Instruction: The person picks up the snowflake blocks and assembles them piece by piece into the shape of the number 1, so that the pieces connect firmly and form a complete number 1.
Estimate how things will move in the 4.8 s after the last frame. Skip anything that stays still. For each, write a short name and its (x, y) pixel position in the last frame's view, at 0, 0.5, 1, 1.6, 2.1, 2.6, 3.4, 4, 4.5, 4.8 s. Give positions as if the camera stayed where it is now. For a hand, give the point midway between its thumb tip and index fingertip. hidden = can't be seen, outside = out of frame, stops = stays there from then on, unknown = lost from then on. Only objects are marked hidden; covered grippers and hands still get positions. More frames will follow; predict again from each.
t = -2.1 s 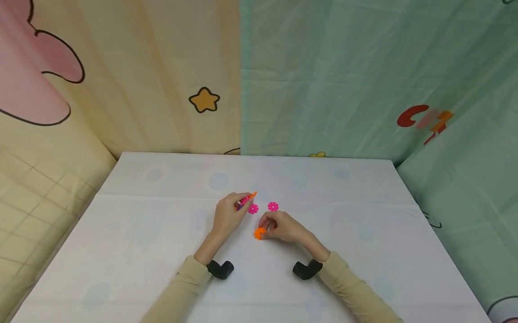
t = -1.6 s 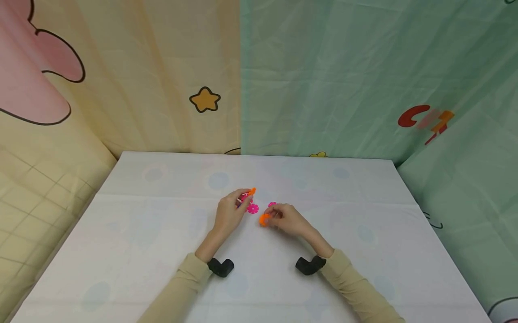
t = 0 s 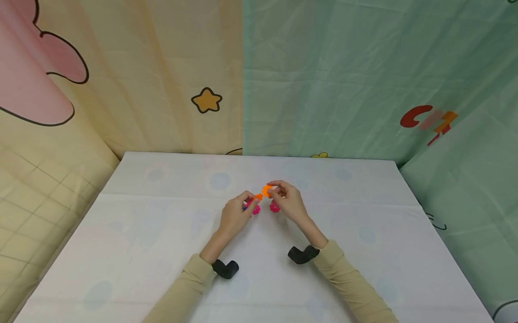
right hand: (266, 189) (265, 190) (264, 190) (264, 195) (264, 199) (263, 195) (261, 195) (263, 193) (270, 193) (274, 194)

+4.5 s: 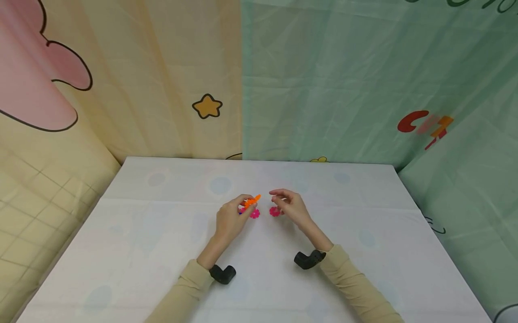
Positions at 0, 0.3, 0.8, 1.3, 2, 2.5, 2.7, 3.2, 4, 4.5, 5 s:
pink snowflake block: (274, 212) (274, 212) (274, 212) (274, 211) (275, 210) (275, 210) (275, 210) (276, 207) (274, 197) (273, 192) (270, 194)
right hand: (270, 197) (273, 198) (275, 203) (273, 208) (271, 211) (272, 213) (272, 212) (273, 209) (273, 196) (271, 190) (267, 191)

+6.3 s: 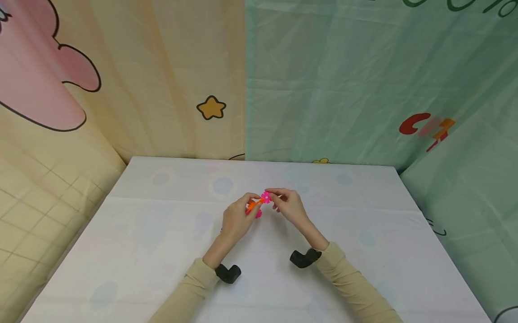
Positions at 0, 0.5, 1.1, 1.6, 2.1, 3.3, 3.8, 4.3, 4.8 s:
multicolored snowflake block chain: (250, 209) (249, 209) (246, 211) (240, 208) (237, 206) (240, 205) (240, 208) stops
orange snowflake block: (260, 203) (258, 203) (255, 203) (248, 199) (245, 199) (246, 200) (246, 200) (250, 203) (250, 203)
pink snowflake block: (266, 197) (264, 196) (262, 198) (255, 194) (251, 194) (251, 195) (252, 195) (255, 198) (257, 199)
pink snowflake block: (258, 214) (258, 214) (258, 214) (258, 214) (258, 214) (260, 212) (264, 201) (267, 193) (265, 193)
left hand: (259, 202) (260, 202) (256, 203) (249, 200) (246, 200) (247, 201) (248, 200) (252, 202) (253, 203)
right hand: (266, 193) (268, 195) (266, 193) (265, 199) (259, 208) (259, 211) (265, 201) (266, 192) (265, 192)

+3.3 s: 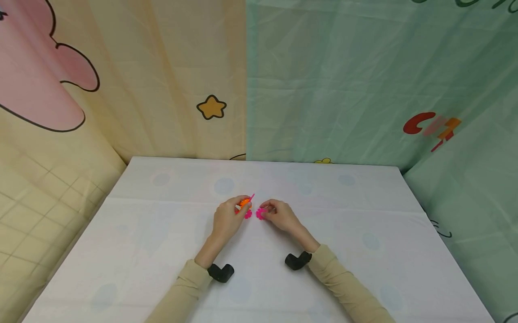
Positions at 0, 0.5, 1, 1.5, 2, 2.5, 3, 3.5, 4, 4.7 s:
pink snowflake block: (252, 196) (253, 197) (256, 199) (258, 200) (258, 201) stops
pink snowflake block: (261, 214) (265, 203) (268, 195) stops
left hand: (248, 202) (249, 201) (253, 203) (254, 204) (255, 205) (257, 205) stops
right hand: (260, 212) (266, 202) (268, 193) (266, 193) (264, 193) (264, 193) (265, 193) (263, 195) (262, 197) (267, 195)

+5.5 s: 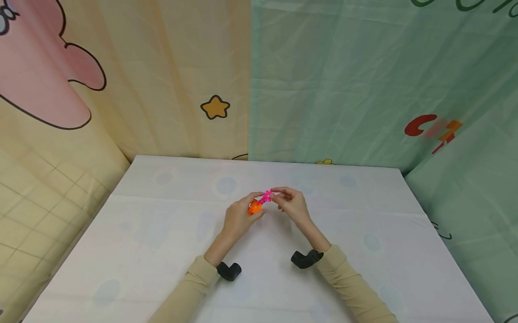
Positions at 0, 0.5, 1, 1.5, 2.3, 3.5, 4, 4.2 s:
multicolored snowflake block chain: (252, 211) (246, 209) (239, 207) stops
orange snowflake block: (257, 206) (251, 204) stops
pink snowflake block: (262, 201) (256, 196) (251, 195) (251, 195) (251, 195) (252, 198) stops
pink snowflake block: (268, 195) (262, 191) (256, 188) (257, 189) (256, 189) (258, 193) (261, 194) (262, 195)
pink snowflake block: hidden hidden (250, 213) (250, 215) (253, 210) (270, 188) stops
left hand: (263, 204) (256, 199) (251, 196) (251, 195) (251, 195) (252, 197) (256, 198) (256, 198)
right hand: (269, 194) (268, 191) (256, 202) (250, 211) (249, 213) (268, 185) stops

